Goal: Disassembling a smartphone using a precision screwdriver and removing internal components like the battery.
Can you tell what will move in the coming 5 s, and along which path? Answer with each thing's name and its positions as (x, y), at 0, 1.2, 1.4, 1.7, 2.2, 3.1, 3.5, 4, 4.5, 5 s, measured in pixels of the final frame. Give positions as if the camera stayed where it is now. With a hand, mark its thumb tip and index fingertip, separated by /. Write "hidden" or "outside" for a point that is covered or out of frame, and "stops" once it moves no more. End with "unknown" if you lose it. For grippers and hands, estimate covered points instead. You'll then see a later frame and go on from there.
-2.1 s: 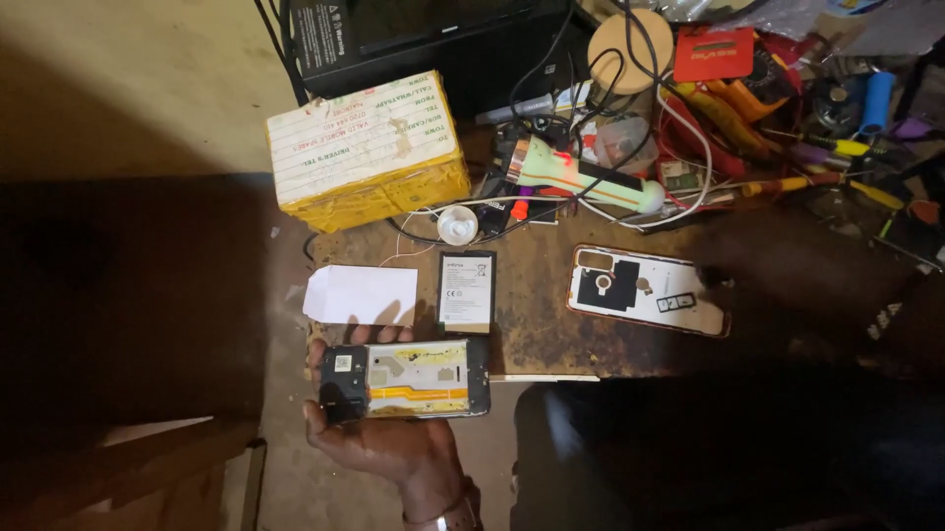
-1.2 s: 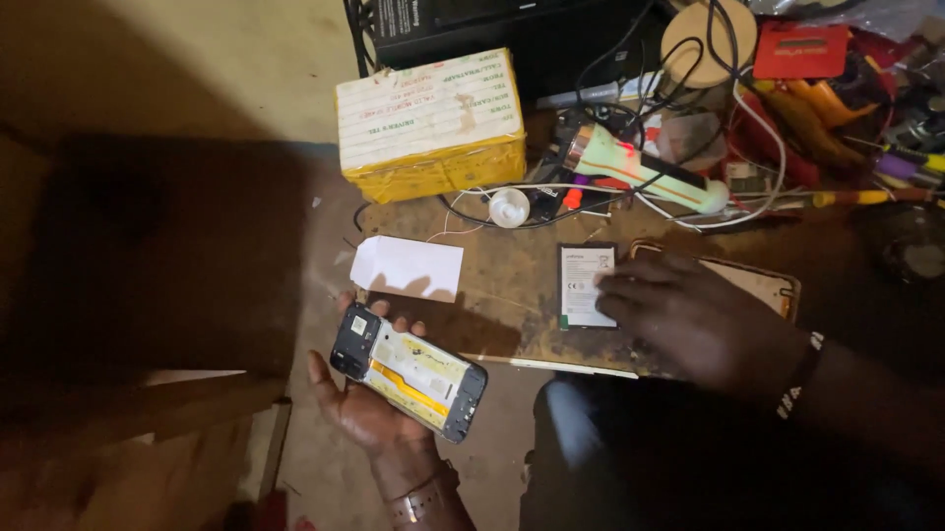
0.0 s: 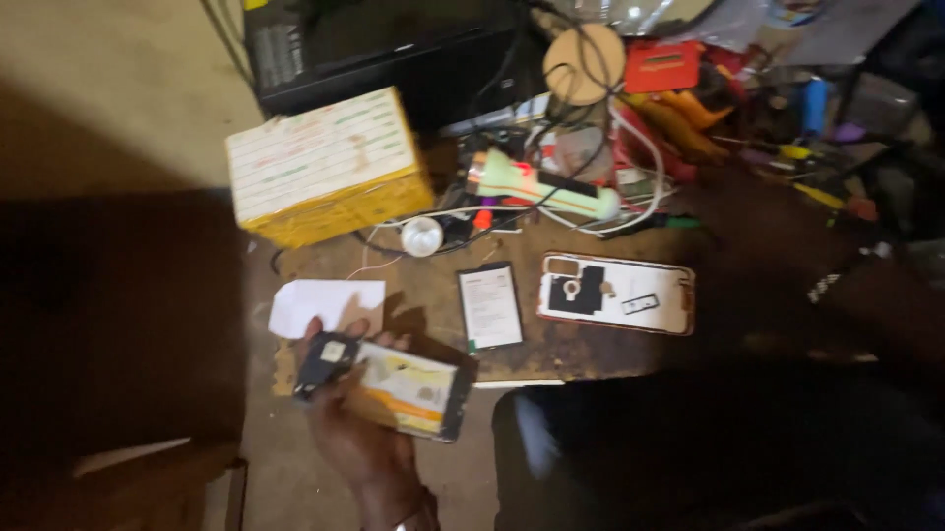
opened smartphone: (387, 386) (380, 386) (384, 386) (456, 391) (488, 395) (497, 411) (516, 419) stops
green precision screwdriver: (678, 223) (678, 223) (678, 223) (691, 227) (675, 263) (667, 278) (601, 307) (588, 307) stops
left hand: (357, 375)/(328, 316) (348, 372)/(319, 319) (348, 374)/(322, 318) (418, 370)/(425, 298) (415, 341)/(467, 301) (399, 347)/(493, 309) (421, 351)/(530, 318) stops
right hand: (669, 243)/(654, 214) (676, 277)/(654, 239) (719, 250)/(709, 227) (691, 238)/(683, 218) (668, 279)/(665, 277) (679, 266)/(656, 271) (606, 315)/(577, 311) (586, 319)/(556, 315) (593, 317)/(560, 319) (591, 318)/(558, 307)

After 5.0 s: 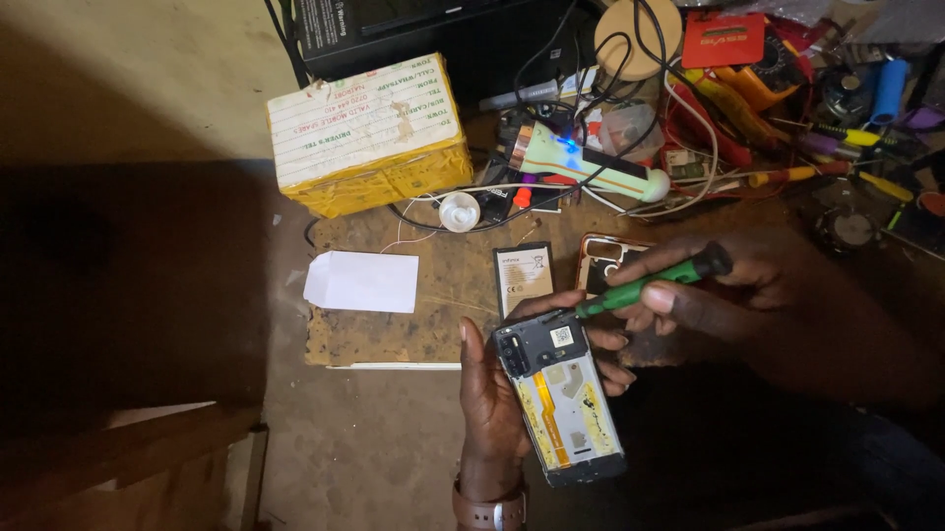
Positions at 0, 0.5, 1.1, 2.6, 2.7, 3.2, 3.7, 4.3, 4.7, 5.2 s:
opened smartphone: (561, 398) (561, 397) (557, 393) (554, 384) stops
green precision screwdriver: (650, 285) (650, 282) (644, 304) hidden hidden hidden hidden (582, 320) (586, 321) (606, 308)
left hand: (467, 324)/(581, 298) (466, 323)/(579, 295) (463, 323)/(574, 290) (536, 317)/(536, 345) (541, 310)/(558, 313) (535, 312)/(551, 306) (533, 308)/(534, 342) (533, 312)/(549, 305) (531, 309)/(536, 351) (538, 311)/(553, 298)
right hand: (650, 298)/(612, 285) (653, 292)/(615, 291) (643, 321)/(610, 297) (582, 358)/(541, 322) (579, 344)/(547, 308) (579, 335)/(536, 309) (572, 343)/(531, 314) (562, 348)/(532, 286) (574, 351)/(530, 303) (571, 336)/(560, 296)

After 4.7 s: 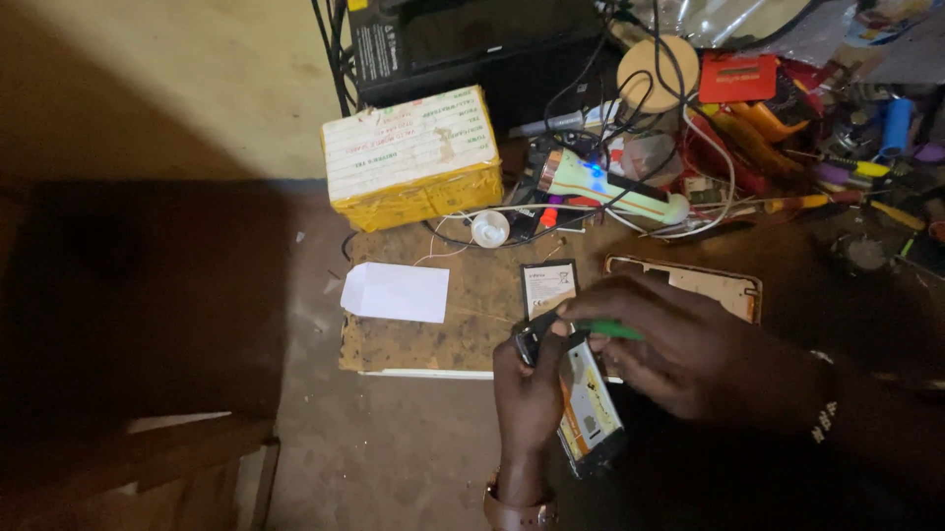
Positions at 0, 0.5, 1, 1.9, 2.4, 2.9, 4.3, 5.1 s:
opened smartphone: (573, 392) (576, 390) (577, 397) (607, 395) (601, 394) (595, 387) stops
green precision screwdriver: (614, 330) (633, 320) (688, 270) (721, 345) (697, 376) hidden hidden hidden
left hand: (558, 323)/(561, 364) (564, 325)/(578, 314) (558, 329)/(572, 303) (592, 343)/(586, 322) (592, 342)/(586, 323) (590, 336)/(582, 317) (570, 332)/(563, 316) (567, 333)/(561, 316)
right hand: (603, 359)/(563, 312) (599, 345)/(590, 307) (665, 287)/(626, 274) (708, 359)/(672, 347) (664, 387)/(640, 352) (647, 391)/(618, 356) (616, 368)/(585, 324) (628, 376)/(591, 337)

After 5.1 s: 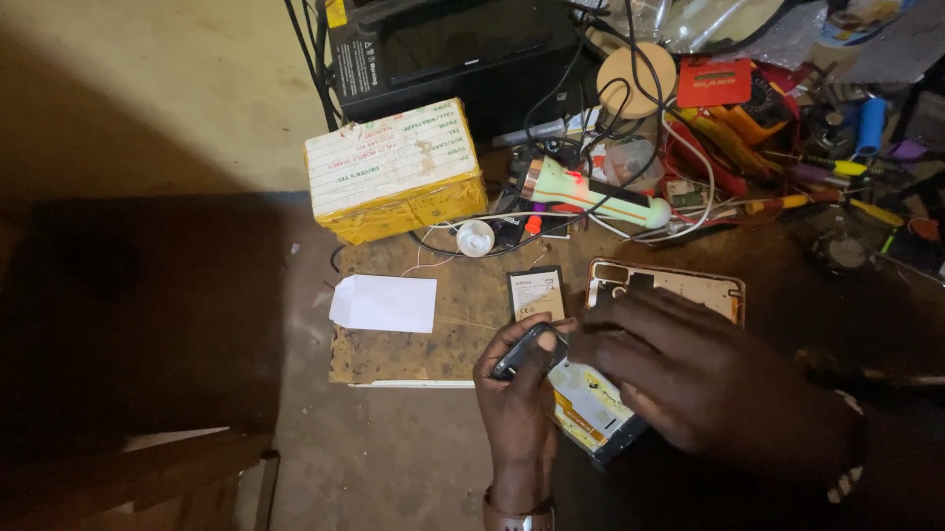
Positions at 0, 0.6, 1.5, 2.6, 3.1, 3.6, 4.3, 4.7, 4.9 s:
green precision screwdriver: hidden hidden (600, 346) hidden hidden hidden (651, 375) hidden hidden
left hand: (550, 338)/(546, 321) (552, 338)/(546, 322) (558, 337)/(553, 323) (570, 339)/(556, 317) (563, 348)/(556, 317) (571, 336)/(571, 305) (589, 371)/(568, 296) (569, 338)/(570, 293) (569, 335)/(574, 294)
right hand: (606, 378)/(569, 342) (595, 382)/(577, 353) (597, 379)/(568, 328) (798, 247)/(790, 225) (754, 260)/(769, 241) (847, 281)/(802, 253) (625, 397)/(600, 365) (618, 407)/(591, 366) (601, 411)/(589, 367)

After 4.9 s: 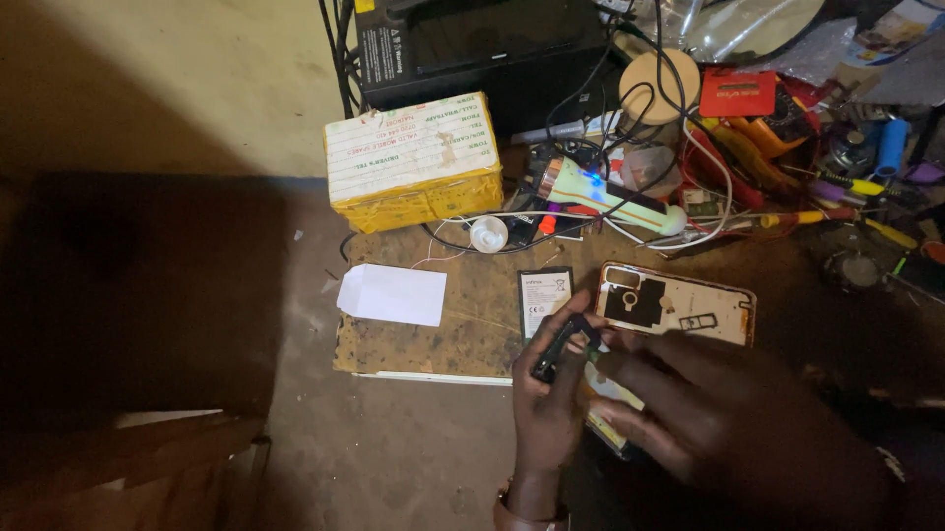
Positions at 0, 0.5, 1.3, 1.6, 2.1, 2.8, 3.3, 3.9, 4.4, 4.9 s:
opened smartphone: (596, 386) (603, 396) (594, 393) (597, 392) (601, 401) (601, 411) (593, 402) (582, 392) (582, 393) (590, 397)
green precision screwdriver: hidden hidden hidden hidden (690, 329) (667, 336) (672, 399) (603, 364) hidden hidden
left hand: (581, 339)/(587, 299) (586, 341)/(595, 301) (580, 339)/(587, 302) (588, 345)/(577, 304) (557, 342)/(574, 327) (575, 360)/(568, 342) (571, 359)/(561, 340) (578, 350)/(567, 334) (572, 340)/(563, 330) (570, 341)/(565, 334)
right hand: (610, 418)/(602, 373) (634, 377)/(592, 343) (636, 379)/(594, 376) (658, 385)/(618, 357) (685, 348)/(660, 326) (682, 357)/(643, 323) (645, 418)/(616, 375) (634, 417)/(610, 381) (646, 415)/(582, 368) (615, 388)/(601, 342)

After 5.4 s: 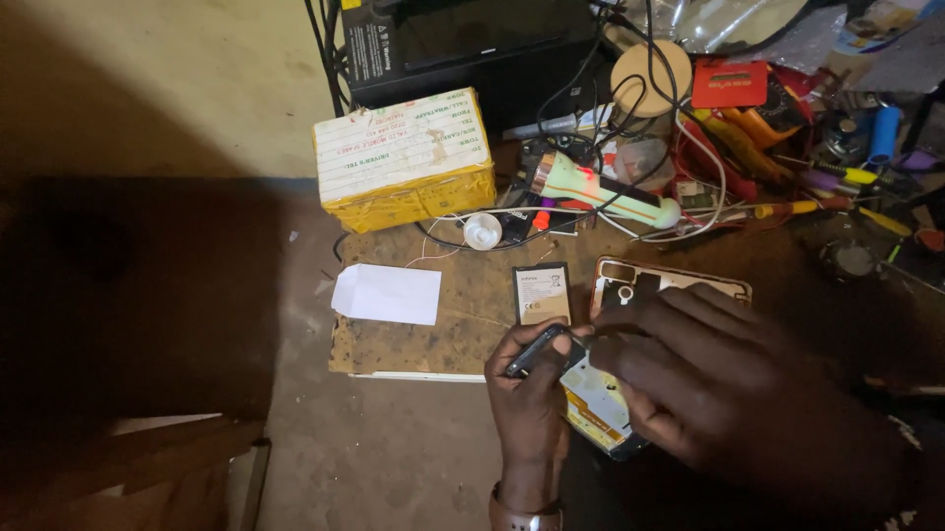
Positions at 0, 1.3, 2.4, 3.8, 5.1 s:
opened smartphone: (582, 391) (564, 384) (568, 379) (601, 417) (588, 397)
green precision screwdriver: hidden (623, 412) (608, 363) hidden (589, 349)
left hand: (563, 339)/(554, 328) (552, 360)/(558, 350) (561, 352)/(552, 336) (505, 330)/(577, 281) (575, 347)/(585, 305)
right hand: (636, 370)/(587, 355) (672, 481)/(617, 451) (645, 430)/(610, 385) (610, 348)/(595, 305) (633, 389)/(606, 357)

